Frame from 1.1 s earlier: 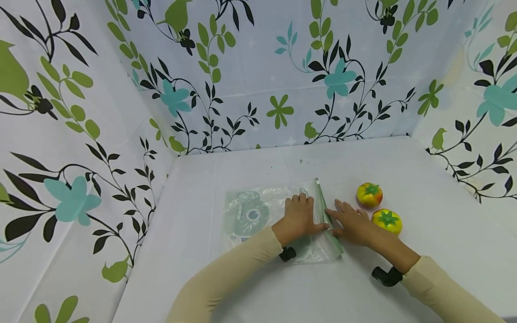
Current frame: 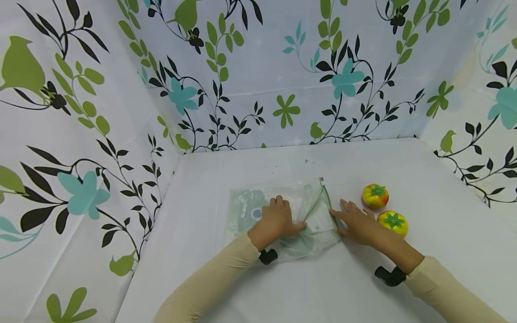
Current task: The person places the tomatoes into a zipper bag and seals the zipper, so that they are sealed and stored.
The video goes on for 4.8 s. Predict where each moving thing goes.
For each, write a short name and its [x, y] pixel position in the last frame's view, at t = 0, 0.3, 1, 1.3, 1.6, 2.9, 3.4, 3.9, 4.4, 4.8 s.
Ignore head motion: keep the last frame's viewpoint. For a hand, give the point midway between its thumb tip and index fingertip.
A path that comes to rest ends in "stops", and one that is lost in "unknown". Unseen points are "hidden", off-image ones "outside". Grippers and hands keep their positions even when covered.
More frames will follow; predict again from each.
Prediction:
yellow-red tomato: [393, 224] [393, 224] [393, 224] [393, 224] [393, 224] [393, 224] [393, 224] [392, 225] [389, 225] [379, 219]

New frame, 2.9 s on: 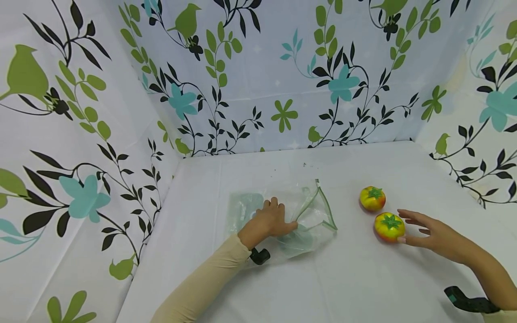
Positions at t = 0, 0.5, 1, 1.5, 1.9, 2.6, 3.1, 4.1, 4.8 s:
yellow-red tomato: [389, 227] [389, 227] [389, 227] [386, 226] [376, 220] [349, 210] [334, 208] [321, 213] [314, 210]
right hand: [393, 224] [391, 228] [390, 228] [387, 227] [376, 223] [349, 212] [333, 209] [322, 213] [315, 210]

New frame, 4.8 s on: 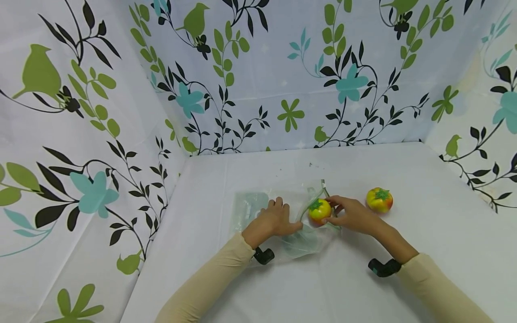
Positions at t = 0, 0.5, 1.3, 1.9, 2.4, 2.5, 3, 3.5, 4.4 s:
yellow-red tomato: [319, 211] [314, 209] [308, 206] [304, 199] stops
right hand: [320, 210] [317, 214] [312, 218] [306, 215] [305, 215] [305, 216] [313, 210] [344, 186] [377, 197]

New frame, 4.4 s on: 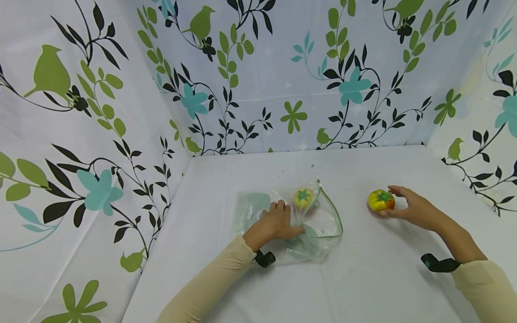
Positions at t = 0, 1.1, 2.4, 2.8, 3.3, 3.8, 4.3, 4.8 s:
yellow-red tomato: [381, 202] [381, 202] [336, 213] [329, 218] [322, 221] stops
left hand: [291, 218] [292, 217] [291, 218] [291, 218] [291, 218] [292, 218] [293, 218] [297, 195]
right hand: [379, 200] [378, 202] [334, 214] [327, 218] [320, 221] [320, 221] [337, 221] [334, 247]

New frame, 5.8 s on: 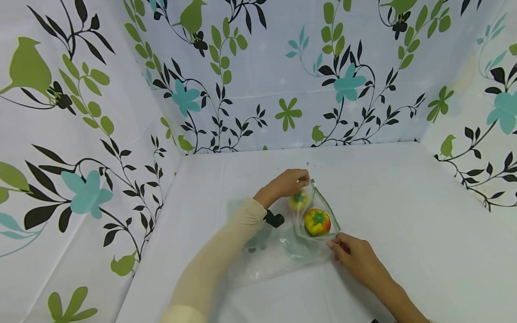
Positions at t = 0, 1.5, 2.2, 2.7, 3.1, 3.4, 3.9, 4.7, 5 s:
clear zipper bag with green seal: [279, 232] [290, 248] [293, 251] stops
yellow-red tomato: [300, 199] [283, 219] [278, 225] stops
yellow-red tomato: [317, 222] [311, 208] [305, 224] [304, 226] stops
left hand: [304, 185] [258, 189] [253, 194] [250, 200] [251, 198] [249, 199] [248, 200] [249, 196] [249, 195]
right hand: [325, 247] [344, 215] [342, 212] [339, 208] [337, 204] [336, 203] [335, 204] [324, 201] [305, 197]

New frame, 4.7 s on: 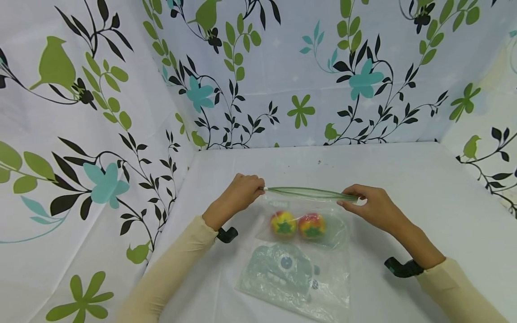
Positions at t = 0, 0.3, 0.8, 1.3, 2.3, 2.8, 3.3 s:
right hand: [335, 200] [315, 195] [278, 192] [263, 191] [268, 193] [277, 193] [300, 192]

